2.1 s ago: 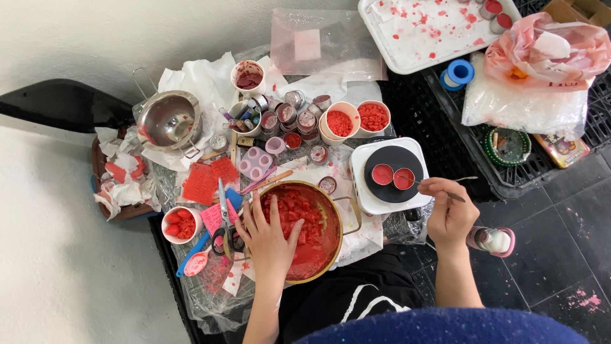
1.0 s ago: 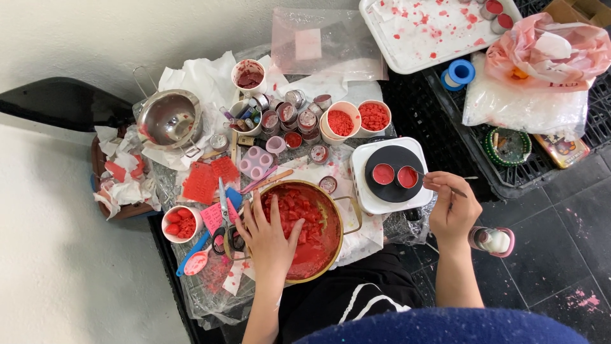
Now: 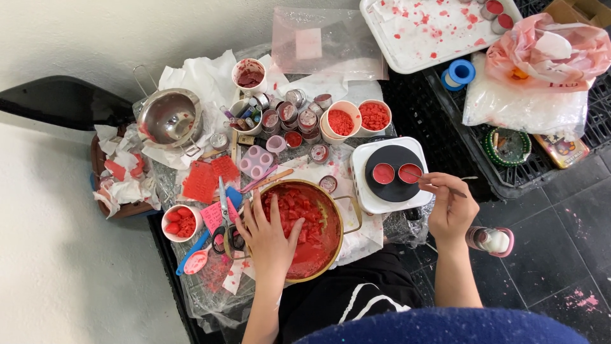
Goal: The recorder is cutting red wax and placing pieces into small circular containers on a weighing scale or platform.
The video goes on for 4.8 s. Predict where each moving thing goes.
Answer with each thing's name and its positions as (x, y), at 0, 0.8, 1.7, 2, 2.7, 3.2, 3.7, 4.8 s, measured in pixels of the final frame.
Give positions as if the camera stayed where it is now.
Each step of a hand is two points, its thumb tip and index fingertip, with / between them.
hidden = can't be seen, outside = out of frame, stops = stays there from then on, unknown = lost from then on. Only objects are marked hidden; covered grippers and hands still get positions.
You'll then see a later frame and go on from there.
thin metal stirring tool: (440, 184) (446, 181) (450, 184) (422, 187) (421, 181) (428, 186) stops
right hand: (443, 181)/(435, 177) (452, 182)/(445, 177) (454, 180)/(446, 175) (421, 184)/(413, 180) (428, 180)/(419, 174) (436, 184)/(428, 178) (430, 186)/(420, 182) (428, 185)/(420, 182)

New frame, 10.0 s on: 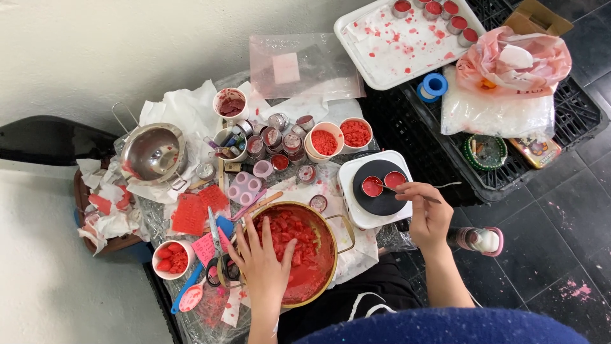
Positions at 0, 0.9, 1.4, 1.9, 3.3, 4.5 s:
thin metal stirring tool: (412, 194) (401, 196) (401, 196) (397, 199) (401, 199) (410, 194)
right hand: (417, 192)/(408, 187) (405, 193)/(397, 193) (399, 192)/(395, 191) (396, 197)/(389, 196) (400, 194)/(394, 192) (416, 190)/(408, 185)

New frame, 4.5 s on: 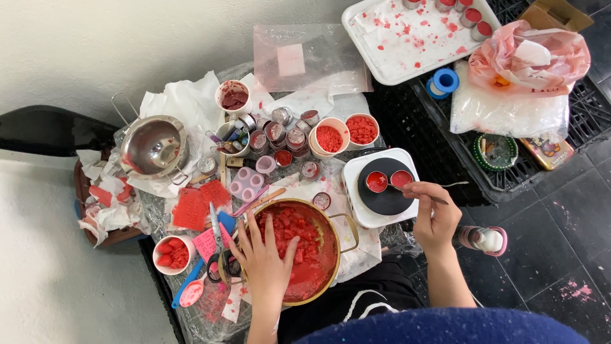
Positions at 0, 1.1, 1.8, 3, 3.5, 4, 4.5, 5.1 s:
thin metal stirring tool: (418, 194) (410, 194) (416, 194) (437, 191) (440, 192) (445, 190) (435, 190) (443, 190)
right hand: (424, 190)/(416, 184) (410, 191)/(404, 186) (422, 189)/(415, 184) (442, 187)/(436, 182) (445, 188)/(438, 184) (451, 185)/(444, 180) (440, 187)/(432, 182) (449, 186)/(443, 181)

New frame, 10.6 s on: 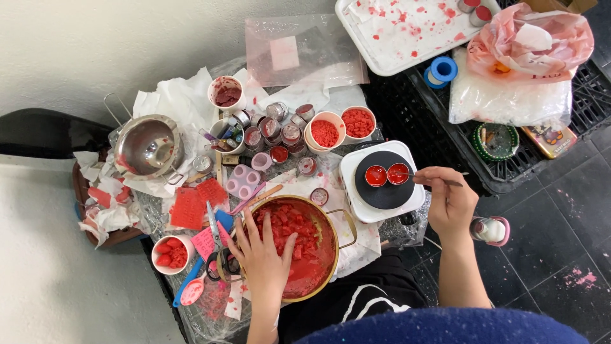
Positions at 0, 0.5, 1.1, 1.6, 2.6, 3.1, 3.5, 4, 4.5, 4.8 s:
thin metal stirring tool: (435, 180) (439, 182) (430, 186) (415, 189) (410, 184) (415, 184) (417, 183) (418, 181) (418, 185) (419, 186)
right hand: (437, 175)/(428, 171) (442, 177)/(433, 172) (433, 181)/(426, 177) (416, 183)/(407, 178) (410, 179)/(401, 174) (419, 180)/(409, 175) (421, 178)/(412, 173) (421, 177)/(412, 171) (421, 181)/(411, 177) (423, 181)/(413, 176)

